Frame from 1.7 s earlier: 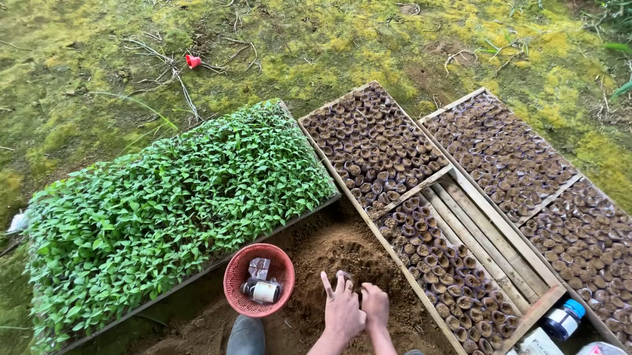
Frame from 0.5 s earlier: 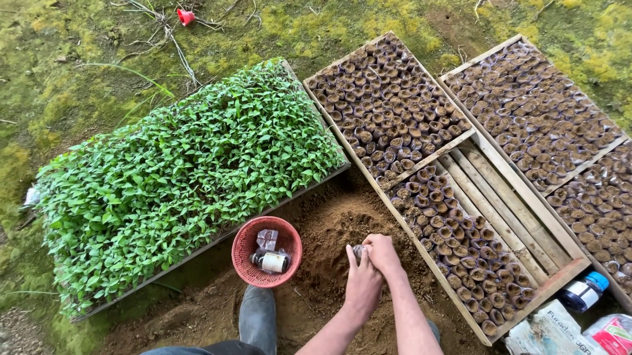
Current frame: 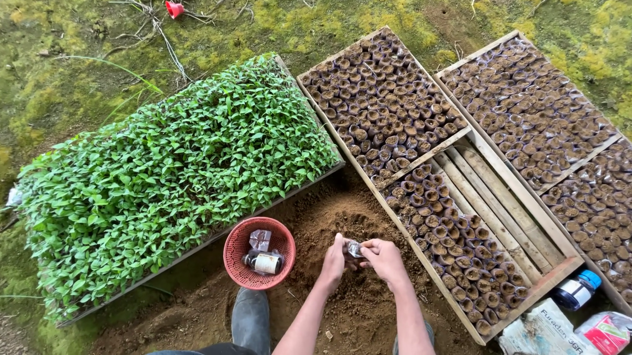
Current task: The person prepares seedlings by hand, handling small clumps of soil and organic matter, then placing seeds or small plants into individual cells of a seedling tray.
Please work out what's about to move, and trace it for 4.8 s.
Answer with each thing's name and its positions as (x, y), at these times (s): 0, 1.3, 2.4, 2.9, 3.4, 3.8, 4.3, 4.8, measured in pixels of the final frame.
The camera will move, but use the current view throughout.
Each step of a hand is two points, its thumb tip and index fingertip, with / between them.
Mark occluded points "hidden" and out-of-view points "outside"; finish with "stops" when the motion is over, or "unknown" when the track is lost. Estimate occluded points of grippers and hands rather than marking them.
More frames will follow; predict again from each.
small soil-filled plastic seedling bag: (354, 249) (351, 251) (345, 258) (341, 257) (342, 253) (348, 254) (345, 257) (341, 256)
left hand: (338, 235)/(358, 246) (343, 234)/(356, 251) (341, 243)/(354, 258) (335, 241)/(349, 255) (335, 239)/(349, 251) (341, 238)/(355, 251) (336, 245)/(353, 253) (335, 243)/(350, 255)
right hand: (363, 250)/(362, 246) (355, 257)/(361, 243) (371, 261)/(379, 253) (352, 270)/(354, 262) (362, 253)/(364, 245) (359, 254)/(358, 244) (348, 275)/(360, 251) (369, 258)/(371, 252)

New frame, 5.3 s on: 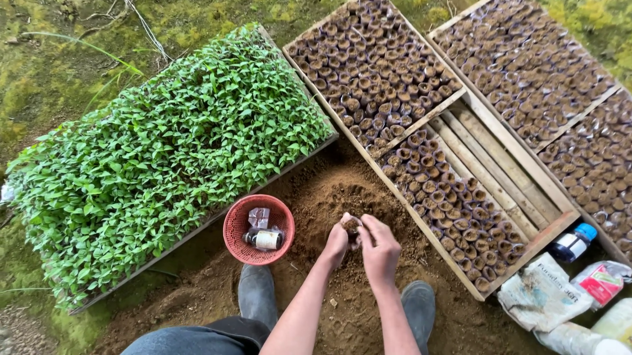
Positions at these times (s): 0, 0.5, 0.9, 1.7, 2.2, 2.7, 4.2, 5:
small soil-filled plastic seedling bag: (352, 229) (345, 225) (342, 224) (335, 222) (336, 222) (341, 218) (338, 223) (343, 220)
left hand: (351, 222)/(359, 226) (337, 211)/(352, 220) (336, 212)/(350, 222) (329, 210)/(343, 218) (331, 211)/(345, 218) (340, 210)/(355, 216) (337, 210)/(350, 216) (335, 214)/(353, 218)
right hand: (361, 228)/(365, 216) (351, 246)/(353, 238) (366, 225)/(369, 221) (349, 238)/(357, 226) (355, 217)/(357, 214) (345, 230)/(341, 220) (347, 237)/(340, 221) (339, 233)/(343, 220)

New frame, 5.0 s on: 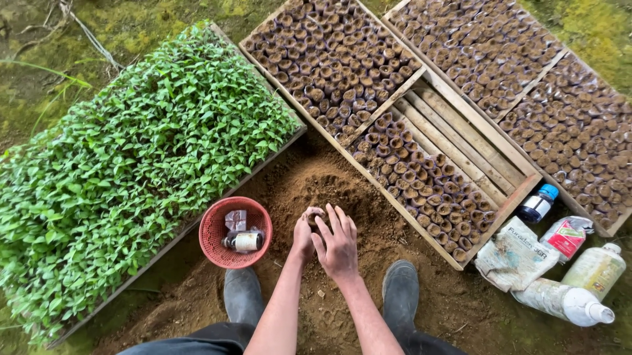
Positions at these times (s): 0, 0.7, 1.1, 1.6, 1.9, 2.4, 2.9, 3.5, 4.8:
left hand: (309, 213)/(327, 215) (310, 212)/(327, 212) (302, 216)/(317, 219) (305, 217)/(321, 221) (314, 216)/(329, 222) (303, 222)/(320, 221) (314, 220)/(329, 223) (323, 221)/(335, 220) (316, 213)/(331, 219)
right hand: (313, 233)/(317, 218) (318, 234)/(321, 214) (334, 246)/(334, 229) (337, 223)/(335, 218) (327, 231)/(329, 222) (340, 241)/(335, 254) (324, 233)/(322, 223) (317, 247)/(323, 225) (320, 246)/(324, 228)

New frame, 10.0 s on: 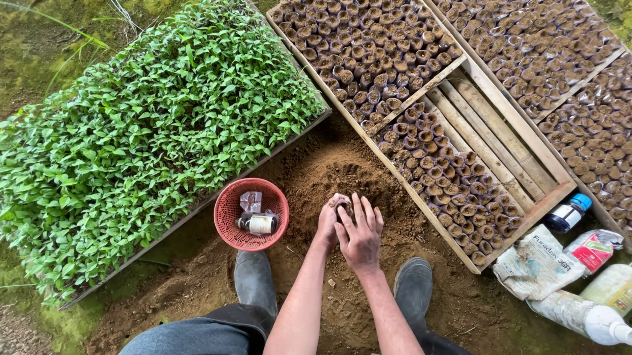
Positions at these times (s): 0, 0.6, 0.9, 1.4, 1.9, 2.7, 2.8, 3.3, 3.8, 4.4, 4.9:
small soil-filled plastic seedling bag: (344, 210) (339, 219) (334, 218) hidden hidden (465, 154) (466, 153) (468, 153) (455, 158) (455, 158) hidden
left hand: (339, 194)/(352, 206) (337, 196)/(348, 209) (322, 202)/(343, 208) (323, 206)/(347, 210) (327, 209)/(343, 210) (356, 271)/(311, 233) (356, 272)/(311, 234) (357, 272)/(311, 233) (357, 271)/(312, 232) (350, 263)/(311, 227) (324, 234)/(331, 228)
right hand: (336, 223)/(340, 210) (341, 229)/(339, 201) (339, 232)/(329, 212) (337, 228)/(334, 222) (365, 211)/(361, 204) (458, 153)/(458, 146) (456, 156)/(454, 148) (466, 155)/(453, 153) (459, 160)/(453, 155) (416, 192)/(417, 184) (347, 251)/(346, 236)

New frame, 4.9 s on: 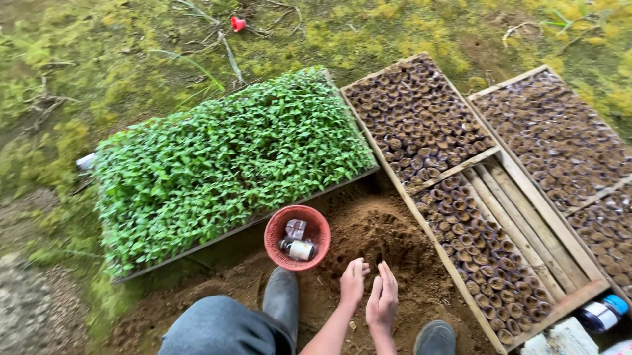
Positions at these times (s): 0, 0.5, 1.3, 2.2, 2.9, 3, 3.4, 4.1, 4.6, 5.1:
small empty clear plastic seedling bag: hidden hidden hidden hidden (300, 236) (300, 234) (328, 235) (413, 259) (403, 263) (410, 267)
left hand: (359, 262)/(366, 259) (375, 262)/(380, 269) (298, 244)/(299, 247) (309, 251)/(306, 250) (304, 233)/(300, 237) (303, 234)/(302, 235) (326, 234)/(330, 227) (426, 242)/(422, 254) (404, 258)/(401, 264) (407, 273)/(408, 265)
right hand: (380, 279)/(381, 265) (393, 286)/(394, 276) (388, 283)/(383, 278) (381, 270)/(387, 267) (383, 272)/(386, 267) (382, 271)/(385, 266) (359, 255)/(360, 245) (419, 266)/(414, 259) (418, 269)/(415, 264) (415, 276)/(419, 269)

